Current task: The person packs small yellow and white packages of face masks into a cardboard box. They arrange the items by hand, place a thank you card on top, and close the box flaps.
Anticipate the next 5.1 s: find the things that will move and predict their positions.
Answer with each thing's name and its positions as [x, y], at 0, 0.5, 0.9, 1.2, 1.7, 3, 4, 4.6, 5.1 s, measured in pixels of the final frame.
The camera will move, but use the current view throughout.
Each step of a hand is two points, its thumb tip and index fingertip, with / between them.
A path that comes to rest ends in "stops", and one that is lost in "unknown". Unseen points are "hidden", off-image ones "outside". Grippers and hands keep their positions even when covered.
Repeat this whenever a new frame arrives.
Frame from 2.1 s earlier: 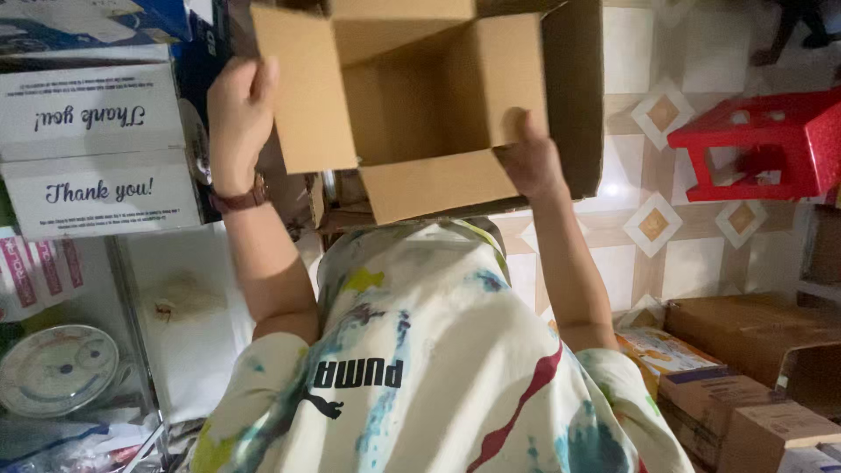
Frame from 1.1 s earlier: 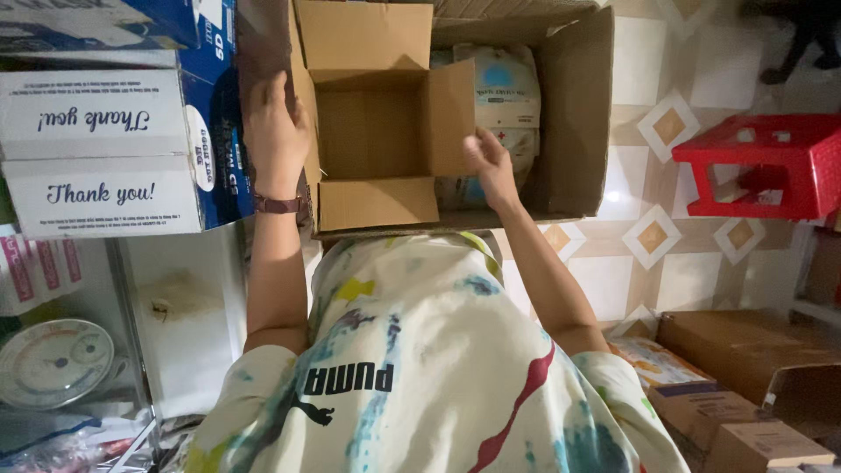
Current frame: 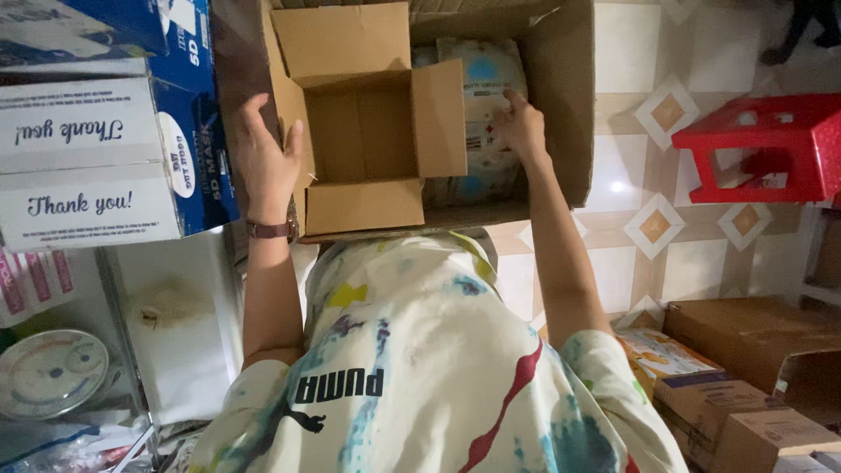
blue-heart mask packet: [486, 81] [486, 81] [486, 81] [475, 71] [522, 28] [332, 129] [358, 139] stops
left hand: [298, 122]/[262, 96] [290, 118]/[279, 97] [314, 113]/[310, 96] [339, 123]/[338, 108] [386, 130]/[397, 111] [283, 141]/[253, 107] [287, 136]/[257, 116] [321, 122]/[310, 98] [335, 124]/[333, 105]
right hand: [493, 112]/[502, 87] [487, 110]/[483, 76] [487, 122]/[480, 94] [493, 99]/[495, 81] [575, 80]/[557, 83] [389, 126]/[368, 98] [501, 90]/[504, 80] [481, 135]/[511, 105] [487, 127]/[500, 131]

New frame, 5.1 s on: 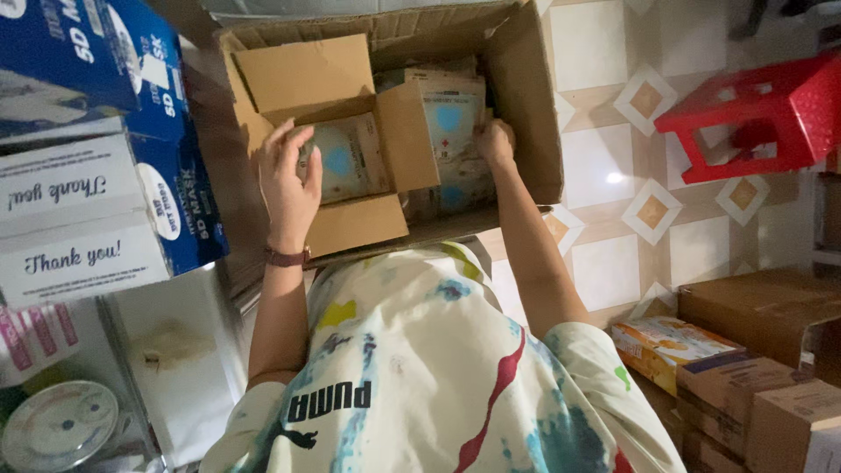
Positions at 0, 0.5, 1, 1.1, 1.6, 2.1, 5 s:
blue-heart mask packet: [449, 116] [449, 110] [489, 71] [476, 75] [340, 109] [315, 137] [298, 154]
left hand: [313, 149]/[308, 131] [285, 145]/[279, 129] [318, 140]/[310, 120] [341, 143]/[325, 114] [317, 132]/[308, 113] [257, 161]/[236, 139] [243, 451]/outside
right hand: [471, 134]/[484, 136] [466, 132]/[484, 126] [525, 112]/[531, 108] [529, 117]/[535, 114] [432, 117]/[431, 102] [373, 107]/[354, 100] [489, 93]/[490, 92]

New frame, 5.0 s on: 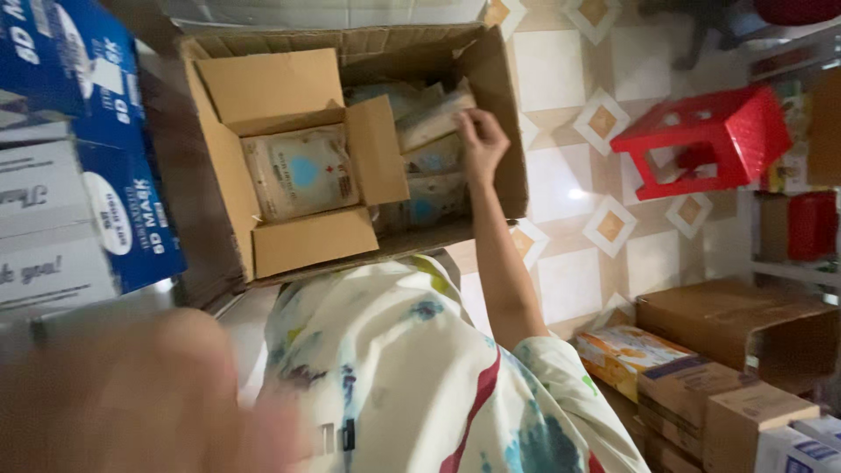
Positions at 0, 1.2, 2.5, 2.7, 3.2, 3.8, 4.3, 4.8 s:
blue-heart mask packet: [434, 118] [344, 206] [289, 161] [287, 168] [305, 173] stops
blue-heart mask packet: [426, 205] [426, 205] [426, 205] [426, 205] [426, 205] [430, 199] [429, 179] [486, 103]
left hand: [241, 468]/outside [271, 141]/[348, 142] [229, 173]/[199, 145] [229, 172]/[195, 148] [234, 176]/[202, 151] [314, 150]/[308, 129] [347, 172]/[345, 153] [381, 181]/[390, 159]
right hand: [463, 114]/[463, 113] [379, 274]/[379, 269] [322, 115]/[327, 118] [311, 134]/[299, 127] [336, 114]/[325, 107] [435, 176]/[435, 161] [446, 161]/[442, 152] [492, 144]/[501, 149]

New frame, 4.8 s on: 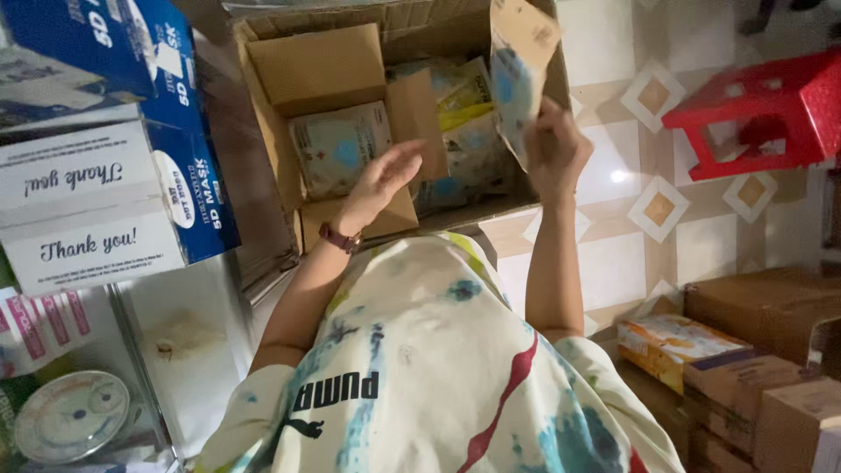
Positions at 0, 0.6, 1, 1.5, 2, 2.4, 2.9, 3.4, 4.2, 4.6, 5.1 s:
blue-heart mask packet: [520, 79] [358, 105] [349, 141] [346, 142] [348, 150] [348, 147] [346, 152] [346, 152] [346, 152] [346, 152] hidden
blue-heart mask packet: [463, 168] [463, 168] [463, 168] [463, 168] [463, 168] [463, 168] [449, 183] [457, 146] [394, 114] [317, 122] [344, 155]
left hand: [412, 164]/[421, 142] [335, 132]/[307, 72] [335, 126]/[316, 105] [312, 128]/[301, 114] [317, 130]/[287, 111] [347, 161]/[334, 145] [347, 140]/[335, 124] [339, 124]/[337, 111] [377, 99]/[370, 69] [329, 84]/[328, 68] [351, 126]/[356, 108]
right hand: [527, 123]/[537, 127] [433, 135]/[432, 138] [388, 106]/[391, 97] [434, 124]/[432, 119] [456, 132]/[453, 127] [462, 142]/[458, 128] [465, 163]/[465, 158] [498, 135]/[498, 130] [485, 140]/[479, 137] stops

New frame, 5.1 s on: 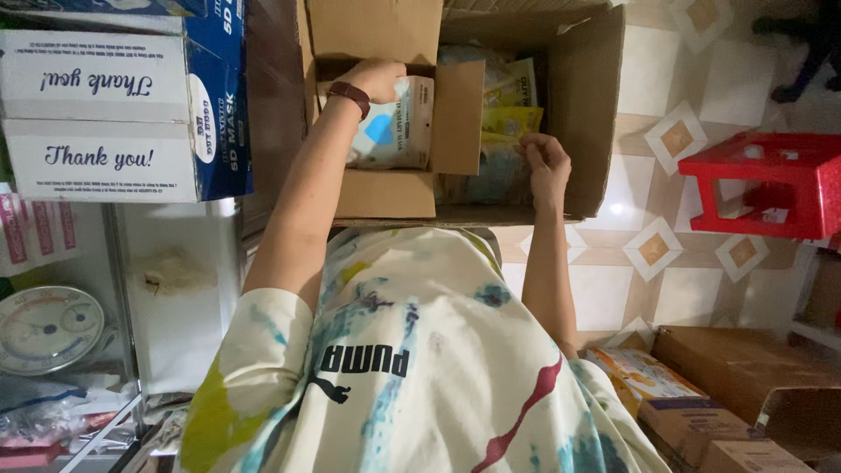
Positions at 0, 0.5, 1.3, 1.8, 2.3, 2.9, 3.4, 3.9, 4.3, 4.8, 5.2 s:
blue-heart mask packet: [489, 177] [489, 177] [489, 177] [492, 164] [546, 111] [458, 90] [389, 90] [378, 114] [377, 121] [372, 120] [369, 120]
left hand: [391, 95]/[400, 78] [399, 108]/[406, 100] [433, 120]/[433, 101] [431, 115]/[434, 100] [445, 111]/[464, 109] [410, 70]/[418, 69] [377, 58]/[375, 43] [366, 83]/[373, 66] [373, 95]/[380, 78] [370, 101]/[365, 77] [376, 139]/[384, 99]
right hand: [532, 145]/[526, 139] [532, 148]/[528, 142] [480, 145]/[479, 127] [509, 138]/[508, 131] [567, 154]/[566, 153] [498, 149]/[480, 137] [522, 158]/[508, 149] [514, 162]/[501, 150] [508, 163]/[496, 150] [513, 135]/[508, 118] [476, 112]/[477, 106]

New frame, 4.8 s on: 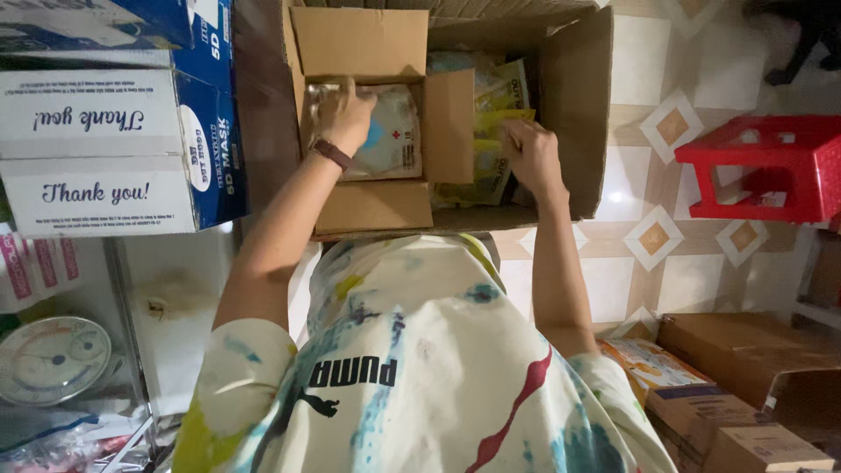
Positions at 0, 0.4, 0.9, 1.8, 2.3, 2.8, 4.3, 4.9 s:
blue-heart mask packet: [369, 131] [366, 132] [352, 125] [352, 125] [352, 125] [352, 125] hidden hidden
blue-heart mask packet: [452, 62] [452, 62] [461, 65] [481, 134] [408, 106] [378, 106] [366, 123] [360, 128]
left hand: [366, 112]/[359, 89] [374, 148]/[379, 109] [419, 158]/[418, 110] [392, 72]/[462, 93] [362, 83]/[379, 78] [341, 79]/[335, 66] [398, 159]/[410, 130] [463, 169]/[454, 132]
right hand: [509, 137]/[502, 121] [471, 114]/[472, 109] [455, 91]/[449, 90] [481, 219]/[477, 182] [460, 158]/[475, 122] [434, 123]/[446, 111] [544, 96]/[539, 84] [488, 128]/[491, 103]

